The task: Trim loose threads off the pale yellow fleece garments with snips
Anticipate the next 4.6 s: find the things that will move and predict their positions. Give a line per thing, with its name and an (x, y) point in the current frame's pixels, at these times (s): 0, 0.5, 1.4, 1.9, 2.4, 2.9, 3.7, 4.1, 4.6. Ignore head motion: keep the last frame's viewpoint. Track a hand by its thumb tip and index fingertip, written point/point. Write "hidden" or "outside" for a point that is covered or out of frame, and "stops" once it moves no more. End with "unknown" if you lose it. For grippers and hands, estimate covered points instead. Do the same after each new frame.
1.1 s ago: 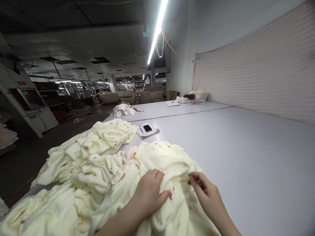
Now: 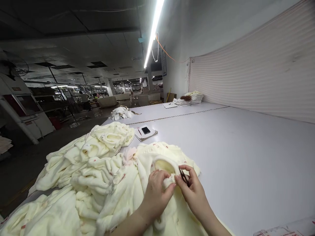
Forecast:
black thread snips: (184, 176) (179, 183) (183, 185) (191, 179) (185, 158) (173, 221) (193, 162) (186, 172) (191, 177)
pale yellow fleece garment: (165, 184) (165, 184) (165, 184) (163, 185) (149, 189) (162, 182) (162, 180) (164, 182) (164, 183)
left hand: (171, 183)/(170, 181) (167, 184)/(169, 183) (165, 185)/(172, 182) (146, 174)/(147, 172) (104, 180)/(110, 176) (173, 173)/(171, 159) (180, 180)/(177, 165) (172, 176)/(175, 180) (177, 181)/(179, 178)
right hand: (178, 176)/(179, 170) (176, 182)/(172, 181) (180, 186)/(176, 182) (186, 179)/(185, 181) (182, 159)/(181, 156) (163, 228)/(156, 220) (185, 162)/(188, 167) (183, 171)/(182, 166) (185, 173)/(183, 179)

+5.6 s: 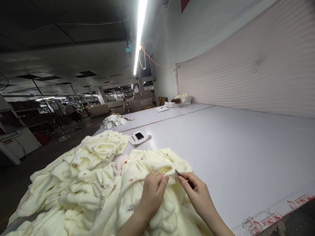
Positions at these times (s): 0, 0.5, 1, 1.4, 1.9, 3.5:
black thread snips: (184, 178) (176, 168) (167, 163) (172, 168) (178, 172) (172, 179)
pale yellow fleece garment: (157, 187) (157, 189) (145, 197) (150, 206) (142, 218) (151, 199)
left hand: (166, 177)/(169, 188) (155, 174)/(162, 181) (116, 218)/(112, 217) (140, 230)/(143, 234) outside (157, 187)/(159, 187)
right hand: (180, 178)/(177, 179) (171, 170)/(169, 169) (164, 165)/(165, 158) (167, 171)/(167, 166) (171, 173)/(171, 168) (164, 178)/(165, 170)

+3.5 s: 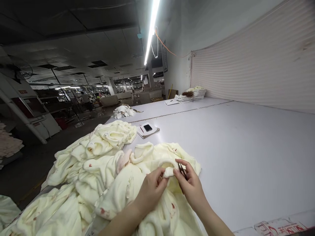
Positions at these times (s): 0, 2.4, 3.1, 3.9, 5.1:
black thread snips: (182, 171) (189, 231) (181, 209) (172, 188) (183, 203)
pale yellow fleece garment: (160, 187) (155, 196) (161, 190) (164, 200) (167, 203)
left hand: (166, 177)/(168, 178) (165, 216)/(165, 210) (166, 197)/(168, 188) (164, 199)/(171, 202) (170, 202)/(179, 206)
right hand: (174, 170)/(175, 162) (177, 229)/(172, 230) unknown

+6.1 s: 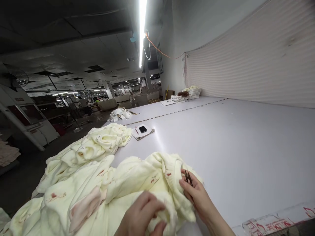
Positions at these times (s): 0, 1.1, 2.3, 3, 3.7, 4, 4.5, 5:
black thread snips: (188, 180) (188, 195) (186, 194) (184, 197) (192, 176) (184, 168) (185, 176) (184, 183)
pale yellow fleece garment: (157, 190) (161, 194) (163, 192) (162, 194) (153, 196) (154, 193) (158, 195) (163, 196)
left hand: (164, 221)/(170, 215) (165, 190)/(171, 185) (158, 189)/(161, 186) (163, 188)/(158, 176) unknown
right hand: (181, 179)/(179, 171) (183, 194)/(178, 189) (183, 195)/(178, 188) (181, 197)/(178, 200) (187, 175)/(186, 176) (183, 171)/(184, 171) (180, 177)/(181, 180) (180, 182)/(180, 179)

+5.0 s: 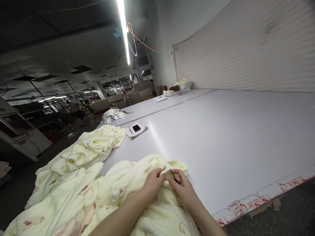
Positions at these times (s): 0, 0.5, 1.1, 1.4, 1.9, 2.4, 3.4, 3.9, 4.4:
black thread snips: (175, 178) (176, 179) (181, 179) (177, 181) (192, 175) (178, 204) (173, 191) (185, 210) (169, 166)
pale yellow fleece garment: (155, 193) (156, 192) (156, 189) (156, 188) (155, 187) (150, 193) (149, 192) (146, 193) (143, 193)
left hand: (167, 175)/(169, 174) (168, 177)/(173, 174) (157, 177)/(158, 164) (159, 182)/(157, 161) (153, 181)/(161, 179) (156, 179)/(157, 172) (153, 181)/(161, 175) (161, 209)/(161, 192) unknown
right hand: (170, 177)/(171, 174) (176, 180)/(172, 175) (176, 181)/(173, 175) (175, 182)/(169, 177) (185, 174)/(186, 176) (170, 206)/(170, 200) (167, 195)/(165, 181) (180, 209)/(183, 216) (163, 167)/(167, 170)

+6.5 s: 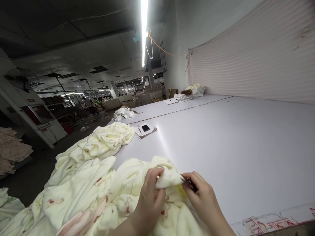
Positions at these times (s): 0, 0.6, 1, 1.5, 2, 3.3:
black thread snips: (190, 184) (184, 190) (182, 190) (191, 183) (186, 181) (186, 207)
pale yellow fleece garment: hidden (160, 191) (161, 191) (160, 189) (157, 187) (154, 199)
right hand: (186, 183)/(181, 180) (180, 190)/(177, 187) (180, 192)/(176, 187) (184, 183)/(181, 180) (182, 177)/(183, 184) (184, 209)/(177, 195)

